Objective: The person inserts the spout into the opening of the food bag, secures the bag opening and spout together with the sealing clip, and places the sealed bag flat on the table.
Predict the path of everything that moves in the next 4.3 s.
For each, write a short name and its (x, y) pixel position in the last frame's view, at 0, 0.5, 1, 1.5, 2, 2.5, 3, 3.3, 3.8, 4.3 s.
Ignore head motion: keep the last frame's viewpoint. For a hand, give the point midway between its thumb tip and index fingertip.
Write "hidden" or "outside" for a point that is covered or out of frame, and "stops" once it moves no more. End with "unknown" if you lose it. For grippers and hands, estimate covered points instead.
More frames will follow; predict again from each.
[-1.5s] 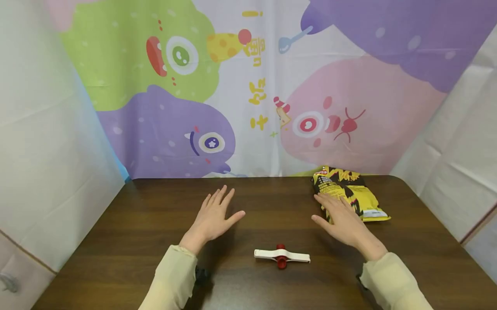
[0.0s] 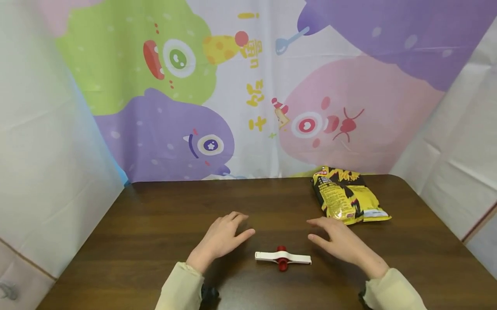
red spout: (282, 258) (282, 258) (282, 258) (282, 258) (282, 258) (282, 259) (282, 258) (282, 256) (281, 249) (280, 241)
left hand: (249, 220) (254, 227) (258, 231) (263, 238) (266, 246) (267, 250) (268, 252) (267, 252) (266, 250) (266, 241)
right hand: (302, 225) (299, 233) (299, 239) (297, 245) (297, 250) (293, 253) (292, 255) (291, 256) (290, 251) (289, 242)

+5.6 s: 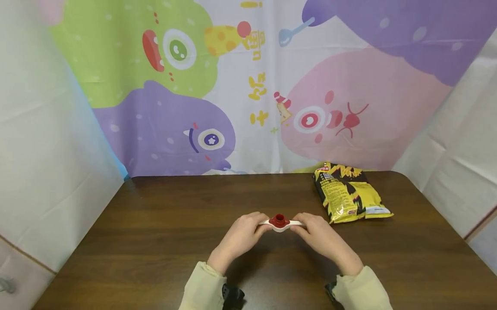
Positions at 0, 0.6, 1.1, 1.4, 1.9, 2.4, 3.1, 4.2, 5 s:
red spout: (280, 221) (278, 221) (277, 221) (277, 220) (275, 220) (276, 219) (274, 217) (270, 217) (268, 215)
left hand: (269, 223) (267, 222) (267, 222) (267, 222) (266, 221) (265, 220) (269, 218) (270, 214) (267, 213)

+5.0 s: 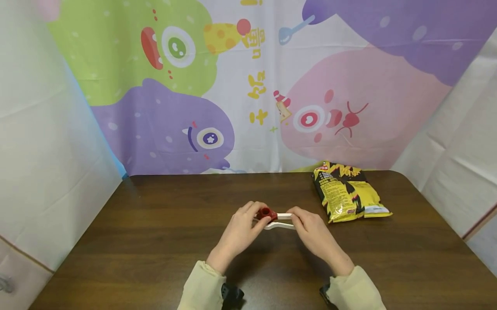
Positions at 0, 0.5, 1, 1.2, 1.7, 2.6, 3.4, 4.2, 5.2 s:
white sealing clip: (274, 223) (274, 225) (273, 227) (273, 227) (273, 229) (274, 234) (271, 239) (269, 245) (268, 248)
right hand: (283, 214) (283, 213) (283, 214) (283, 215) (282, 215) (283, 218) (280, 227) (281, 236) (283, 232)

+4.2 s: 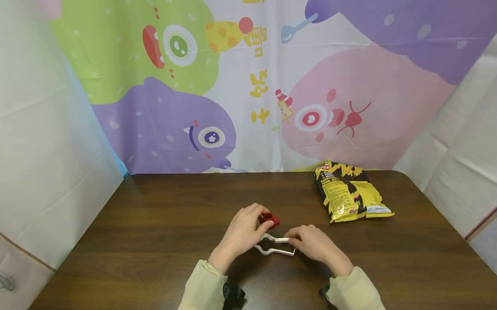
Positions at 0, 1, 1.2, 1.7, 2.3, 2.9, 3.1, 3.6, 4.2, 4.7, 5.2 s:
right hand: (282, 236) (285, 231) (291, 226) (314, 211) (337, 191) (351, 186) (354, 187) (357, 187) (359, 188) stops

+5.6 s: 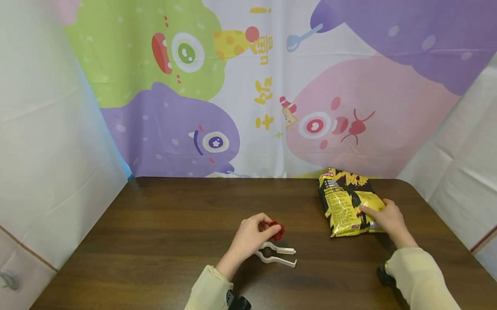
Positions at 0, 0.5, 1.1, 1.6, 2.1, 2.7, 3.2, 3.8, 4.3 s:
red spout: (275, 230) (275, 231) (276, 231) (277, 230) (282, 230) (283, 229) (284, 229) (288, 228) (291, 228)
yellow and black snack bag: (352, 202) (352, 204) (352, 205) (352, 207) (352, 207) (351, 211) (352, 214) (351, 216) (349, 220)
left hand: (273, 224) (274, 224) (275, 224) (275, 224) (279, 224) (281, 223) (282, 222) (285, 221) (288, 220)

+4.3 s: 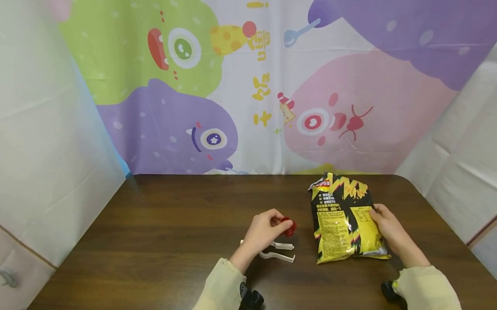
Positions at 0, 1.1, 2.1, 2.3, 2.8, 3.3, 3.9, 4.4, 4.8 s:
red spout: (287, 226) (287, 220) (288, 208) (290, 204) (295, 196) (298, 191) (302, 196) stops
yellow and black snack bag: (346, 219) (343, 229) (342, 231) (342, 231) (340, 233) stops
left hand: (284, 219) (285, 213) (285, 200) (285, 196) (289, 187) (292, 184) (298, 191) (301, 195) (300, 197)
right hand: (360, 206) (357, 213) (359, 218) (358, 219) (357, 222) (354, 222) stops

